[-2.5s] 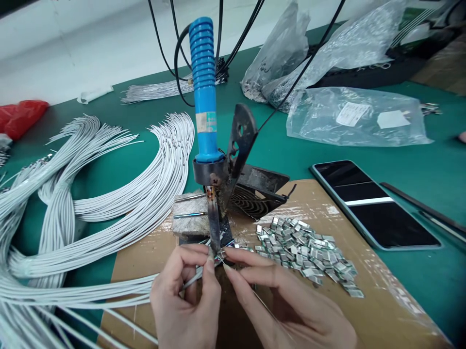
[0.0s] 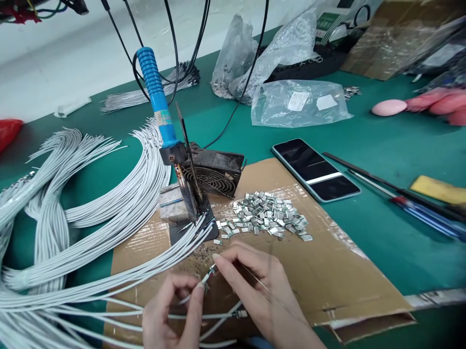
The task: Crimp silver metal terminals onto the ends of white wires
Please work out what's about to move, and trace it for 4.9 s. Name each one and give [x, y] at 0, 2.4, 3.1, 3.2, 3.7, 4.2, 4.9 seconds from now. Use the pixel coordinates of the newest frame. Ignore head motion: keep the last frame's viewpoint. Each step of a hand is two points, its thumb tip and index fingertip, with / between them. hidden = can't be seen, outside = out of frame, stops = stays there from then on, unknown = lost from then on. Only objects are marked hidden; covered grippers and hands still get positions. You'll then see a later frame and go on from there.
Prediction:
white wires with silver terminals: [192, 294] [200, 310] [193, 280] [194, 280] [195, 281] [188, 289] [194, 279]
thin solder wire: [262, 285] [259, 273] [242, 280] [243, 281] [244, 282] [247, 286] [245, 281]
left hand: [198, 281]/[199, 291] [212, 291]/[218, 321] [201, 260]/[202, 280] [202, 261]/[201, 280] [203, 262]/[199, 281] [208, 267]/[200, 292] [202, 256]/[204, 279]
right hand: [215, 252]/[222, 283] [212, 249]/[213, 259] [203, 266]/[193, 266] [203, 266]/[194, 265] [198, 266]/[199, 269] [205, 276]/[208, 288] unknown

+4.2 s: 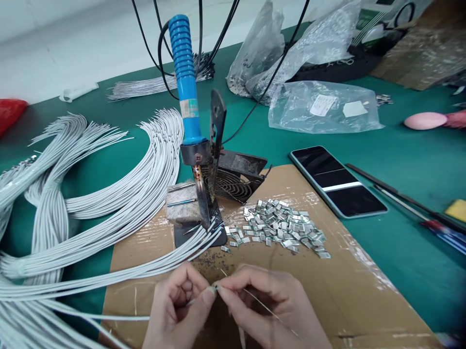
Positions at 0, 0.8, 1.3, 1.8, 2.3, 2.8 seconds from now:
white wires with silver terminals: [195, 302] [203, 292] [191, 296] stops
thin solder wire: [262, 305] [261, 300] [260, 297] [268, 301] [282, 292] [273, 293]
left hand: [222, 283]/[207, 304] [216, 269]/[212, 290] [226, 276]/[209, 287] [223, 279]/[210, 292] [226, 279]/[208, 289] [221, 284]/[209, 289]

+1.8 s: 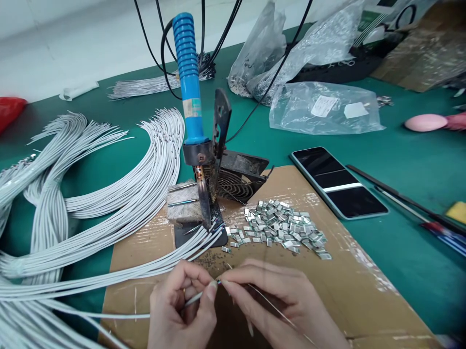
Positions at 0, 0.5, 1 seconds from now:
thin solder wire: [269, 302] [284, 294] [275, 294]
right hand: [221, 281]/[209, 291] [233, 270]/[227, 274] [224, 269]/[225, 281]

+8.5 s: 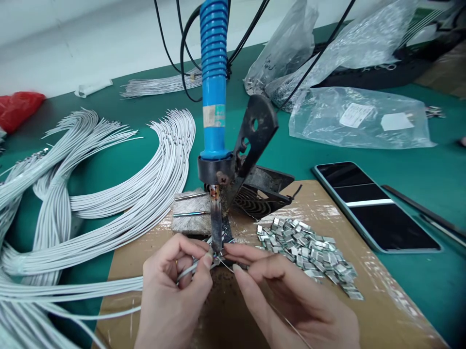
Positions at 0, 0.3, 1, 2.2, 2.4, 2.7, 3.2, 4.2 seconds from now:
thin solder wire: [271, 305] [272, 307] [275, 309] [276, 310] [276, 310] [277, 311] [277, 312] [275, 315]
right hand: [237, 267]/[241, 292] [236, 266]/[242, 293] [235, 265]/[239, 289] [233, 266]/[240, 287] [235, 266]/[238, 289] [233, 265]/[238, 288] [233, 266]/[236, 287] [233, 269]/[233, 285]

